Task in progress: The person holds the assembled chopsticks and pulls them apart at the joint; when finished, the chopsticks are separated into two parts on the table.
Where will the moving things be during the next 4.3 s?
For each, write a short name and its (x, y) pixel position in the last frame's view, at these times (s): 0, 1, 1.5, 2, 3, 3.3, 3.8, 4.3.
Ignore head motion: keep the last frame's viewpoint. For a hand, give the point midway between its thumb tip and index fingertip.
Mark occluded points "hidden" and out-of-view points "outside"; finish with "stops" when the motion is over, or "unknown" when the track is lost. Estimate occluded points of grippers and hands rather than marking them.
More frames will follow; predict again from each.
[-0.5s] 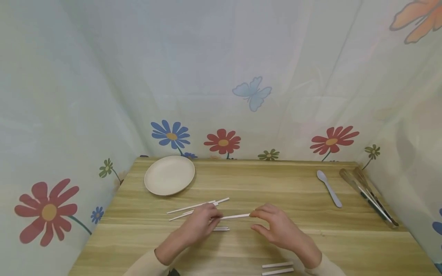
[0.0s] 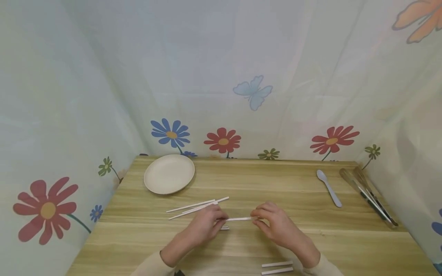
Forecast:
white chopstick tip half: (218, 220) (220, 217) (222, 213) (217, 210) (208, 204) (212, 208) (215, 209) (216, 214)
white chopstick handle half: (240, 219) (245, 216) (249, 212) (258, 212) (277, 210) (273, 218) (272, 228) (273, 238)
right hand: (246, 218) (251, 212) (255, 207) unknown

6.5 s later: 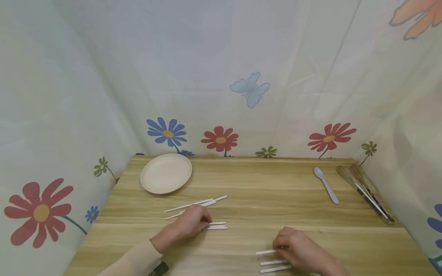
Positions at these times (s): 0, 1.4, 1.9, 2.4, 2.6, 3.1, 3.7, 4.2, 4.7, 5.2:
white chopstick handle half: (271, 251) (269, 257) (269, 257) stops
left hand: (207, 221) (207, 222) (206, 221) (200, 217) (197, 216) (191, 214) (188, 212) (187, 212) stops

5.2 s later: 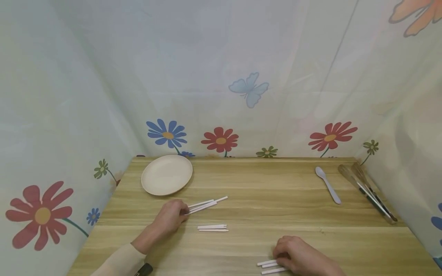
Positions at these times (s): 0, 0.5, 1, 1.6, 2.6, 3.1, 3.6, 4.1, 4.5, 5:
white chopstick tip half: (186, 214) (189, 215) (190, 215) (190, 213) (202, 211) (207, 212) (213, 213) (216, 214) (218, 214) (221, 214)
white chopstick handle half: (204, 207) (204, 208) (204, 208) (208, 206) (219, 206) (226, 208) (232, 210) (235, 212) (237, 213) (241, 215)
left hand: (185, 213) (185, 214) (185, 213) (187, 211) (198, 210) (204, 210) (209, 211) (216, 212) (219, 212) (222, 212)
right hand: (269, 259) (269, 259) (268, 260) (267, 250) (254, 221) (248, 213) (243, 211) (238, 212) stops

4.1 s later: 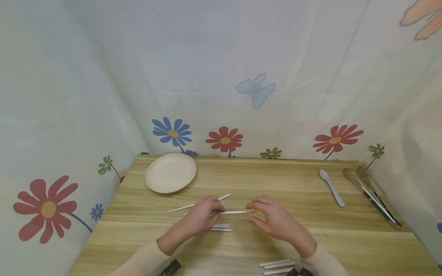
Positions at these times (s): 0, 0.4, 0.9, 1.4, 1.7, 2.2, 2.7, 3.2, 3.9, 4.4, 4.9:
white chopstick tip half: (220, 213) (222, 213) (226, 214) (218, 210) (213, 207) (213, 210) (213, 211) (215, 213) (218, 215) (219, 220) (221, 220)
white chopstick handle half: (240, 212) (242, 212) (245, 215) (261, 210) (271, 207) (273, 210) (275, 216) (277, 220) (278, 226) (277, 231) (277, 239)

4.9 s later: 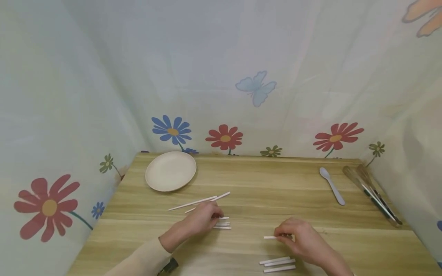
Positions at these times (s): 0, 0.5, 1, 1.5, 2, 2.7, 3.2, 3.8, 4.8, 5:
white chopstick handle half: (276, 237) (278, 243) (276, 249) (277, 249) (277, 249) (276, 249) (275, 250) (275, 250) (275, 253) (275, 254)
left hand: (216, 216) (217, 216) (218, 217) (216, 218) (216, 218) (216, 219) (216, 214) (207, 210) (195, 207) (195, 207)
right hand: (269, 235) (271, 240) (269, 246) (270, 247) (271, 247) (270, 247) (268, 248) (268, 248) (269, 250) (269, 251)

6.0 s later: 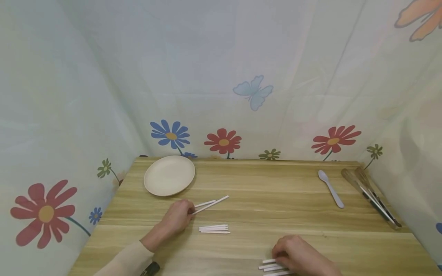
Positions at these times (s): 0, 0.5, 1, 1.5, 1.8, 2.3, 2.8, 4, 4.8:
white two-piece chopstick: (207, 206) (207, 206) (207, 206) (208, 208) (208, 207) (211, 202) (216, 206) (228, 212) (232, 217)
left hand: (191, 213) (191, 212) (191, 212) (190, 213) (190, 211) (195, 206) (199, 207) (214, 211) (220, 215)
right hand: (269, 257) (269, 259) (267, 260) (268, 260) (268, 257) (264, 235) (258, 221) (244, 211) (244, 215)

